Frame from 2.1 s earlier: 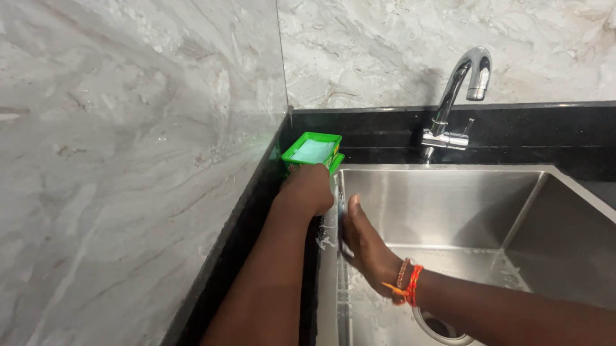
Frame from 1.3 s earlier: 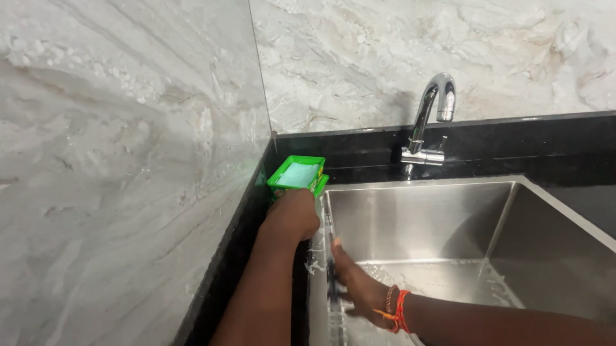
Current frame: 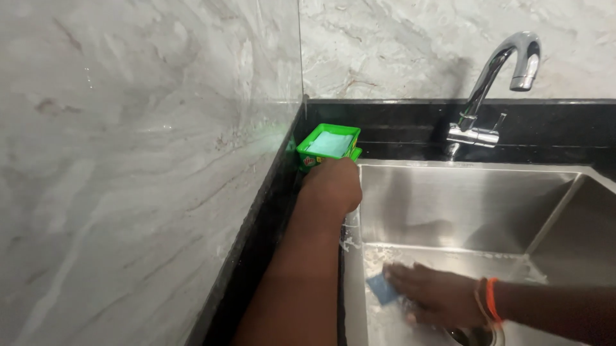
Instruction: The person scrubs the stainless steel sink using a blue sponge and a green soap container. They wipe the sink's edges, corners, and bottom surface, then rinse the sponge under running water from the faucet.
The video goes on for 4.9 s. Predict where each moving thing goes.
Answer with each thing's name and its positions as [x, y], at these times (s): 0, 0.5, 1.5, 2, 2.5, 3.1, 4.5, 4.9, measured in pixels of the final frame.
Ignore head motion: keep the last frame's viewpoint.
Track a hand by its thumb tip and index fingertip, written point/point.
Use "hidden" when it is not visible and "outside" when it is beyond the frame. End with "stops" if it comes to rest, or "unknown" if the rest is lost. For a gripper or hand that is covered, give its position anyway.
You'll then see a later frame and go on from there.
blue scrub sponge: [384, 287] [387, 272] [386, 285] [371, 280] [372, 249] hidden hidden hidden
right hand: [409, 310]/[391, 274] [406, 297]/[392, 255] [418, 315]/[381, 272] [411, 333]/[371, 271] [403, 312]/[372, 254] [399, 301]/[380, 244] outside/[376, 287] [386, 300]/[385, 248]

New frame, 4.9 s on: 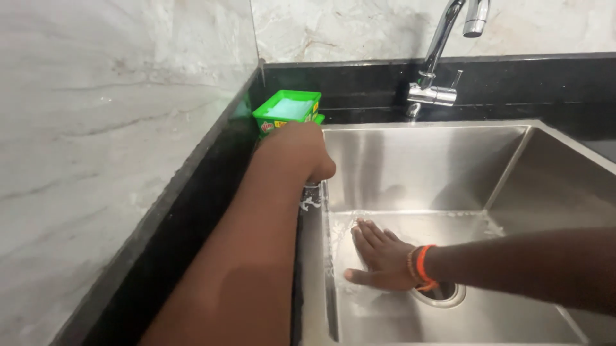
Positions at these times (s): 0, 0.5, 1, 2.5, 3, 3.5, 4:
blue scrub sponge: hidden hidden hidden hidden [340, 229] [344, 242] [344, 223]
right hand: [352, 274]/[352, 225] [343, 253]/[358, 215] [344, 269]/[345, 228] [356, 259]/[348, 222] [345, 268]/[342, 226] [335, 264]/[337, 220] [343, 262]/[345, 225]

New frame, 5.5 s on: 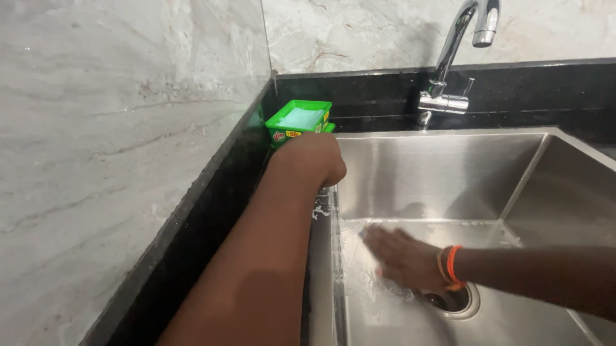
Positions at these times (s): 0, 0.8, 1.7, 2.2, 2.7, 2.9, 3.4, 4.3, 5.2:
blue scrub sponge: hidden hidden [333, 228] [329, 221] [333, 243] [335, 223] [329, 225] [337, 213] [330, 209]
left hand: [325, 168]/[326, 166] [321, 171]/[323, 167] [324, 163]/[323, 162] [320, 165]/[317, 162] [314, 174]/[315, 168] [315, 179]/[315, 167] [310, 175]/[312, 167] [323, 160]/[315, 151] [316, 165]/[312, 156]
right hand: [377, 272]/[363, 236] [364, 271]/[348, 238] [346, 206]/[319, 196] [347, 202]/[321, 196] [352, 205]/[332, 212] [354, 189]/[321, 189] [344, 249]/[334, 201] [360, 142]/[313, 174] [334, 183]/[327, 191]

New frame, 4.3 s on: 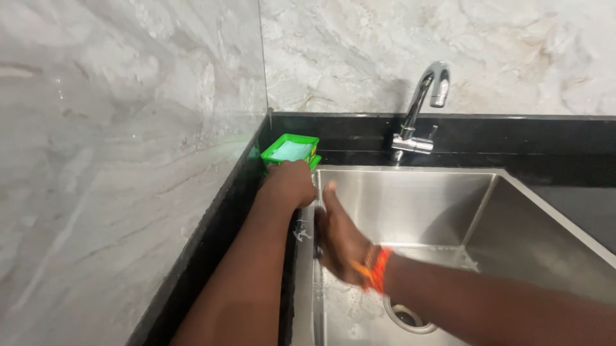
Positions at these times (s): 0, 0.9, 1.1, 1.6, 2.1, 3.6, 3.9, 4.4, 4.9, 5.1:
blue scrub sponge: [317, 236] [313, 233] [314, 234] [310, 249] [308, 245] [307, 225] [306, 244] [305, 238] stops
left hand: [307, 192]/[301, 184] [302, 196]/[298, 188] [302, 198]/[298, 187] [296, 200]/[293, 193] [287, 204]/[286, 202] [297, 212]/[292, 194] [294, 205]/[292, 192] stops
right hand: [331, 183]/[298, 205] [316, 212]/[311, 218] [309, 222]/[318, 222] [307, 234]/[322, 238] [309, 227]/[323, 234] [302, 219]/[321, 217] [300, 232]/[319, 230] [298, 229]/[318, 226] [300, 226]/[318, 220] [302, 232]/[317, 221]

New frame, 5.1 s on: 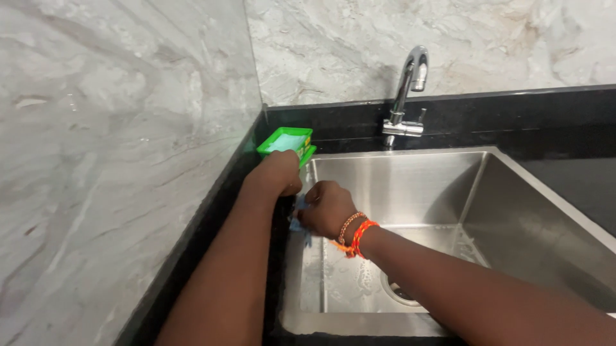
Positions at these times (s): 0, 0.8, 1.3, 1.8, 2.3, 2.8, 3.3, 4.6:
blue scrub sponge: [299, 217] [298, 220] [298, 216] [301, 230] [300, 233] [301, 223] [301, 205] [300, 222]
right hand: [296, 212]/[311, 202] [294, 213]/[308, 202] [293, 214]/[308, 203] [292, 219]/[311, 224] [295, 223]/[316, 231] [294, 213]/[317, 220] [295, 203]/[312, 196] [299, 218]/[302, 202]

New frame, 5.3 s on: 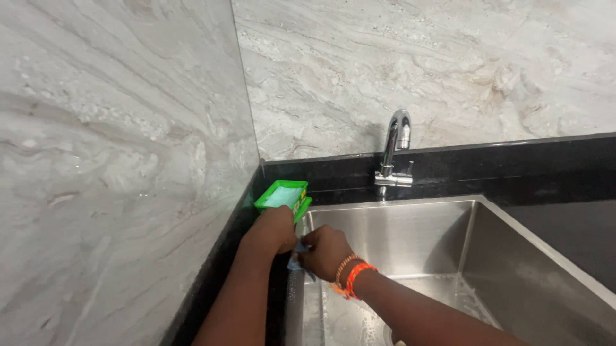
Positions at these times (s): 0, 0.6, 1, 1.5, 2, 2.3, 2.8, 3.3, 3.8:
blue scrub sponge: [299, 258] [303, 288] [301, 280] [301, 294] [301, 296] [301, 271] [301, 274] [301, 294] [302, 299]
right hand: [297, 259]/[304, 247] [302, 281]/[301, 265] [298, 275]/[302, 261] [296, 288]/[301, 269] [296, 291]/[300, 275] [295, 274]/[310, 265] [299, 277]/[313, 276] [298, 290]/[296, 273] [297, 295]/[294, 281]

